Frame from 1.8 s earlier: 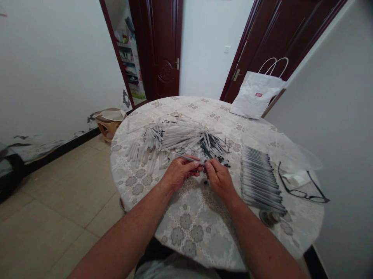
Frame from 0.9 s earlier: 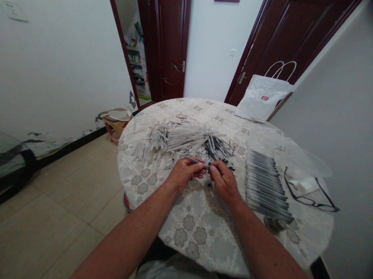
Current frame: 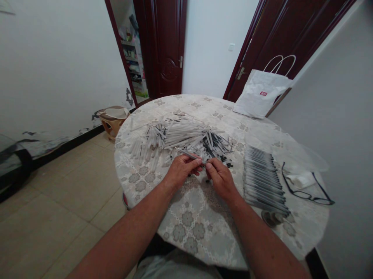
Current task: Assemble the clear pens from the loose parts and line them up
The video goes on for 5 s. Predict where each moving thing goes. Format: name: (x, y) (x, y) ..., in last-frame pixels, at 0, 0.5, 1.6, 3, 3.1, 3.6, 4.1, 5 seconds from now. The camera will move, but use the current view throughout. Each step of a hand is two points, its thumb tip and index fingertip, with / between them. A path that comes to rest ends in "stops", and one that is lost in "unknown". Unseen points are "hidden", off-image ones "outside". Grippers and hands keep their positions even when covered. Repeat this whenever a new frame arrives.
clear pen: (194, 157) (195, 157) (215, 147) (197, 154) (196, 154) (196, 156) (198, 160) (261, 190)
clear pen cap: hidden hidden (196, 157) (183, 147) (183, 147) hidden hidden hidden
left hand: (203, 161)/(201, 161) (204, 161)/(204, 168) (197, 161)/(199, 159) (182, 145)/(183, 142) (182, 145)/(183, 142) (183, 145)/(184, 145) (196, 155)/(196, 151) (176, 145)/(175, 145)
right hand: (208, 164)/(207, 172) (208, 166)/(205, 166) (224, 157)/(221, 154) (210, 164)/(207, 162) (209, 164)/(207, 162) (206, 165)/(203, 165) (203, 168)/(202, 170) (269, 193)/(263, 191)

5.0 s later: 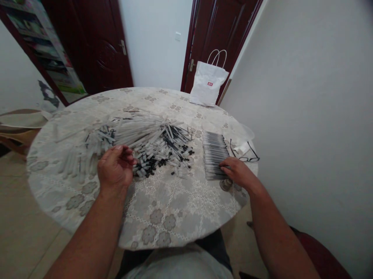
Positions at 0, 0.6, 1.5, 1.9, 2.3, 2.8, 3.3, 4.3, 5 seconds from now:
clear pen: hidden hidden hidden hidden (102, 170) (109, 179) (112, 180) (115, 170) (129, 153)
black ink refill: hidden hidden (176, 145) (177, 144) (179, 143) (177, 145) (176, 145) (172, 148) (169, 150)
left hand: (125, 148)/(125, 149) (114, 148)/(117, 150) (105, 178)/(105, 176) (108, 180)/(103, 181) (111, 187)/(108, 184) (116, 202)/(114, 194) (119, 194)/(112, 198) (120, 180)/(119, 192) (143, 153)/(144, 152)
right hand: (223, 168)/(219, 167) (183, 160)/(183, 159) (182, 151)/(183, 152) (181, 150)/(181, 147) (181, 150)/(181, 148) (180, 151)/(180, 149) (179, 152)/(179, 150) (182, 149)/(180, 150) (187, 146)/(183, 150)

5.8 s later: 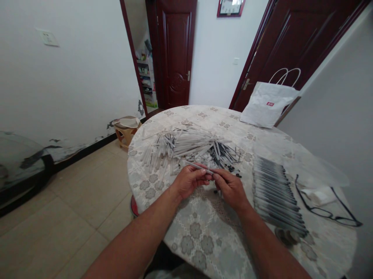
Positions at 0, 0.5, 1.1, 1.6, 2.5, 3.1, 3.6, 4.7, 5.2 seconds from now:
clear pen: (202, 169) (207, 175) (190, 161) (196, 165) (199, 166) (201, 167) stops
small black pen end piece: hidden hidden (216, 190) (214, 170) (214, 170) (214, 169) hidden hidden hidden
left hand: (207, 172)/(207, 170) (208, 174)/(210, 174) (192, 158)/(194, 158) (204, 167)/(204, 164) (205, 168)/(206, 165) (206, 169)/(207, 166) (207, 170)/(208, 168) stops
right hand: (214, 176)/(209, 171) (213, 184)/(212, 178) (218, 192)/(217, 193) (216, 171)/(217, 170) (216, 171)/(216, 170) (216, 172)/(215, 170) (216, 174)/(215, 171) (218, 173)/(217, 185) (219, 173)/(217, 182)

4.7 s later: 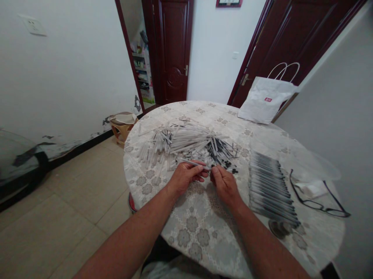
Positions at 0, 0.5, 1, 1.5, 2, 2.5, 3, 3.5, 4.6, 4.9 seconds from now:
clear pen: (197, 164) (198, 165) (196, 163) (211, 152) (209, 153) (205, 157) (201, 161) (199, 162) (201, 165) (252, 179)
clear pen cap: hidden hidden hidden hidden (186, 172) (183, 159) (185, 154) (185, 155) hidden hidden
left hand: (204, 167)/(206, 166) (205, 167)/(206, 166) (205, 167)/(206, 167) (183, 162)/(185, 160) (187, 177)/(187, 175) (185, 159)/(184, 160) (185, 154)/(184, 151) (186, 154)/(187, 149) (198, 160)/(196, 156) (198, 165)/(198, 163)
right hand: (214, 169)/(213, 180) (215, 168)/(213, 178) (212, 171)/(209, 172) (223, 164)/(222, 162) (222, 165)/(220, 163) (219, 167)/(218, 164) (216, 170)/(215, 168) (211, 172)/(209, 170) (208, 172)/(205, 172) (254, 184)/(250, 182)

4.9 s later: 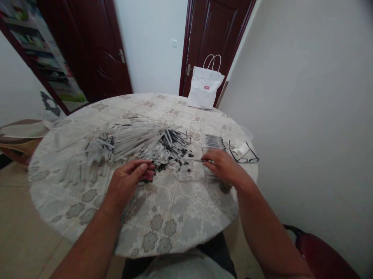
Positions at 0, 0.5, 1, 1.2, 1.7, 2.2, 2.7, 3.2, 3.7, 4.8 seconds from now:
clear pen: (202, 160) (216, 165) hidden hidden hidden hidden hidden hidden hidden hidden
clear pen: hidden hidden hidden hidden (100, 188) (102, 193) (137, 156) (141, 155) (141, 155) (133, 155)
left hand: (148, 166)/(149, 163) (135, 160)/(137, 160) (129, 162)/(132, 163) (121, 172)/(125, 172) (102, 193)/(101, 187) (101, 203)/(102, 200) (144, 157)/(144, 158) (148, 155)/(146, 156) (147, 155)/(145, 157) (137, 152)/(136, 156)
right hand: (204, 163)/(201, 163) (224, 167)/(220, 167) unknown

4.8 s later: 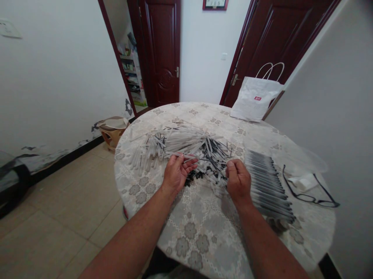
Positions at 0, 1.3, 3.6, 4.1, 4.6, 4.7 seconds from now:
clear pen: (181, 156) (184, 159) (196, 164) stops
small black pen end piece: hidden (201, 173) (211, 169) (209, 168) (208, 169) hidden
left hand: (185, 154)/(183, 157) (187, 156)/(185, 157) (200, 165)/(195, 164) stops
right hand: (230, 163)/(227, 170) (203, 176)/(204, 177) (213, 168)/(210, 175) (212, 169)/(210, 171) (210, 171)/(209, 170) (210, 170)/(209, 176)

